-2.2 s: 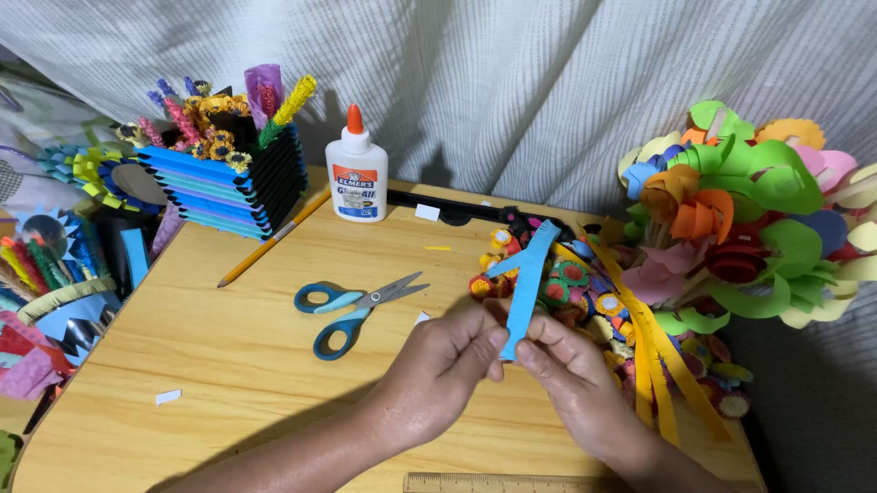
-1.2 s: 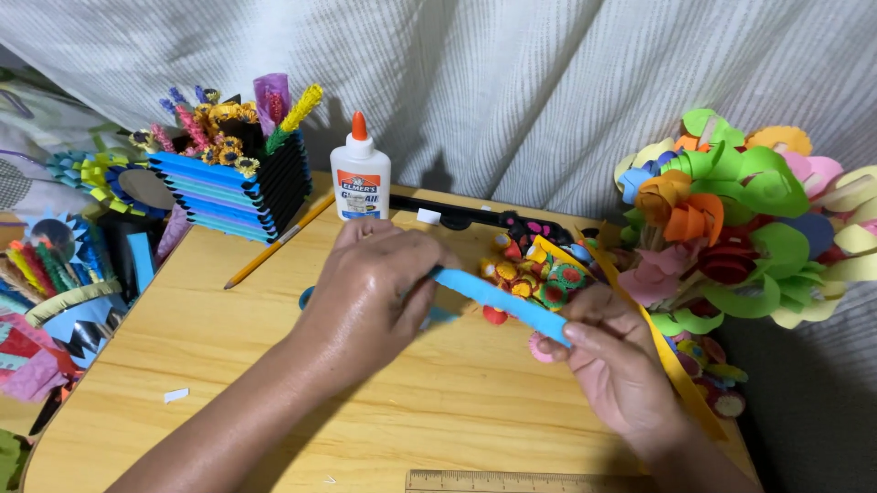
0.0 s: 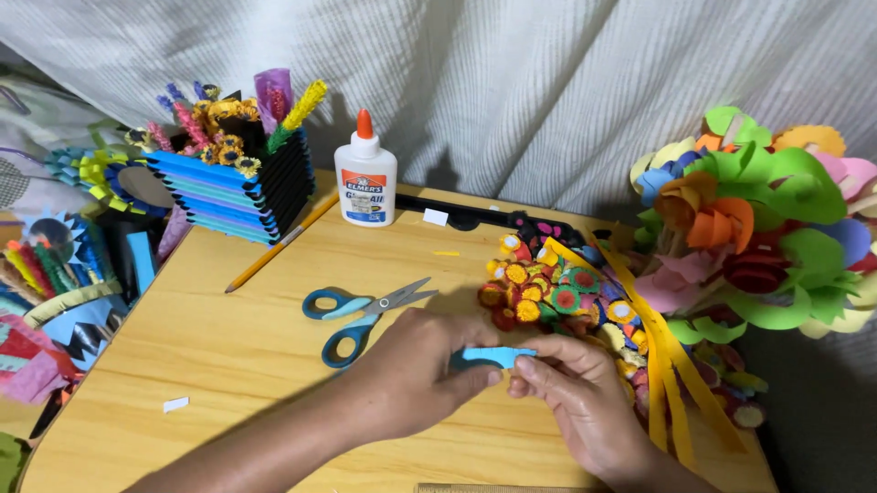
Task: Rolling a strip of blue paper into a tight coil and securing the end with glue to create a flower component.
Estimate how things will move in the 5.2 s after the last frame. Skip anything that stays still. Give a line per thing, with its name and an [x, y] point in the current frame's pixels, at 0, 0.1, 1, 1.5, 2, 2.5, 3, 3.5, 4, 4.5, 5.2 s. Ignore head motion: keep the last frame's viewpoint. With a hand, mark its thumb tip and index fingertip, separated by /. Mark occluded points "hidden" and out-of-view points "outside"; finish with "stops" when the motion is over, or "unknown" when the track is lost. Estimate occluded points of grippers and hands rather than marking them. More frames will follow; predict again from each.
fringed blue paper strip: [480, 355] [479, 353] [480, 352] [490, 358] [386, 277] [371, 262] [414, 270] [382, 304] [348, 336] [353, 369] [347, 379]
left hand: [498, 374]/[494, 368] [492, 369]/[485, 363] [474, 380]/[483, 353] [514, 388]/[485, 397] [464, 316]/[489, 303] [444, 299]/[465, 275] [465, 291]/[467, 308] [514, 370]/[506, 319] [486, 360]/[484, 370] [506, 372]/[496, 376] [511, 372]/[496, 378]
right hand: [524, 366]/[519, 354] [527, 362]/[522, 348] [610, 305]/[605, 300] [645, 301]/[584, 297] [563, 325]/[485, 348] [559, 336]/[517, 326] [547, 342]/[547, 311] [517, 379]/[519, 341] [533, 366]/[523, 354] [521, 375]/[513, 378] [531, 372]/[519, 372]

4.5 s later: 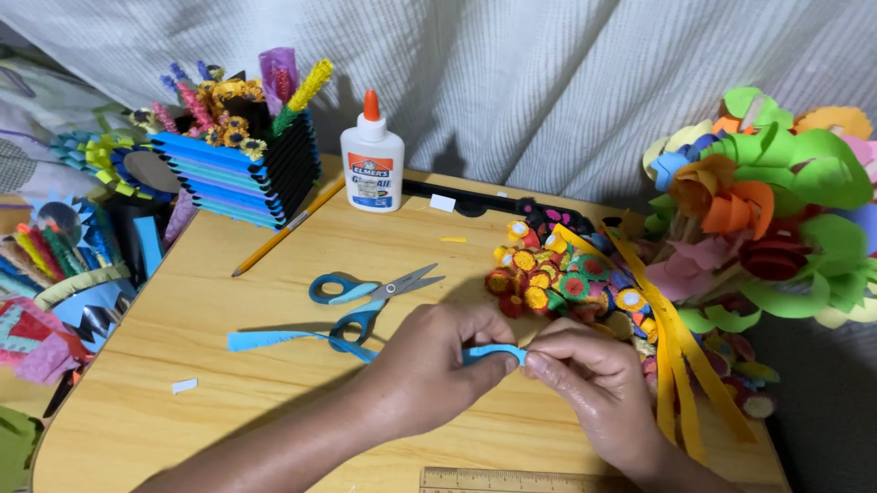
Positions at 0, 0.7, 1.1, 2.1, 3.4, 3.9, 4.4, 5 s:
fringed blue paper strip: [360, 352] [355, 362] [344, 368] [357, 365] [356, 369] stops

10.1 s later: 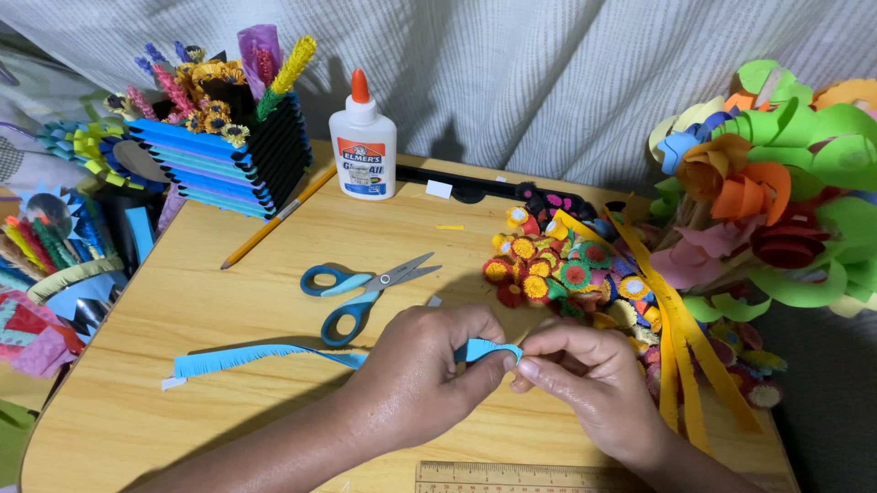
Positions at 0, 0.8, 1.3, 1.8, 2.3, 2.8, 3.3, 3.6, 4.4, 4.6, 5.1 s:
left hand: [510, 360]/[493, 367] [503, 352]/[487, 354] [503, 357]/[499, 344] [503, 355]/[510, 337] [505, 353]/[499, 347] [501, 357]/[500, 354] [499, 357]/[503, 362] [507, 361]/[513, 354] [508, 356]/[513, 347] [505, 354]/[507, 346] [508, 351]/[507, 352]

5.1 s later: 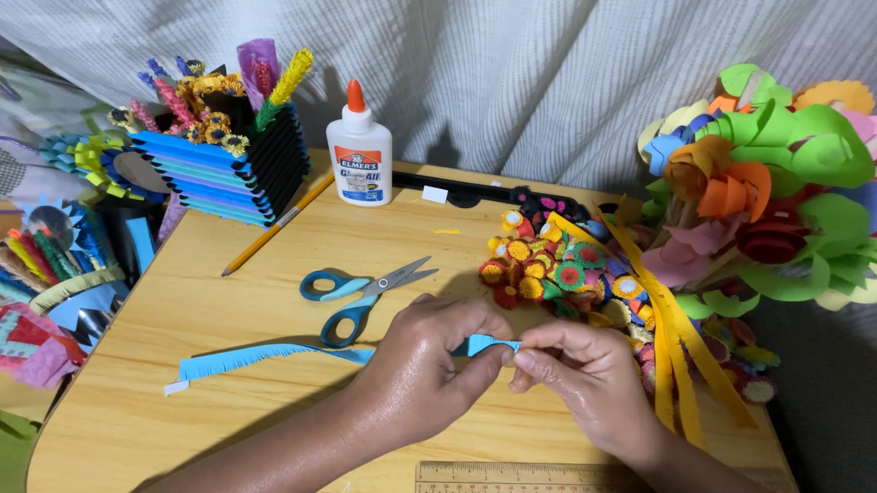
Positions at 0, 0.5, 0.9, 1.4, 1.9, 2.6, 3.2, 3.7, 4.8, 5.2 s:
right hand: [520, 360]/[513, 350] [519, 367]/[519, 360] [519, 369]/[521, 360] [516, 372]/[515, 360] [514, 371]/[511, 360] [514, 366]/[517, 357] [513, 363]/[518, 359] [513, 368]/[523, 367] [512, 361]/[504, 355] [515, 366]/[516, 372]

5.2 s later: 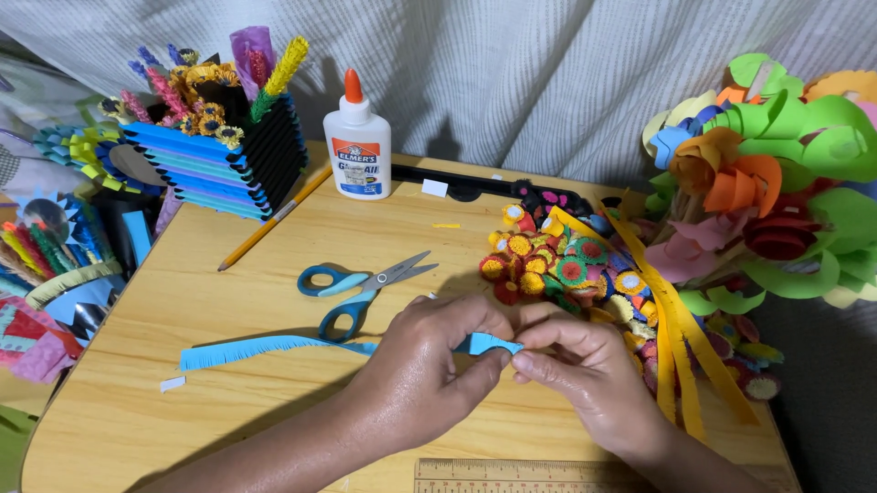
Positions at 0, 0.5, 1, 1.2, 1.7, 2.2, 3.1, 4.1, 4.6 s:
right hand: [515, 363]/[516, 369] [515, 370]/[514, 362] [506, 371]/[507, 363] [506, 370]/[504, 365] [514, 364]/[513, 357] [516, 358]/[513, 350] [513, 358]/[512, 349] [505, 365]/[508, 358] [512, 361]/[503, 351]

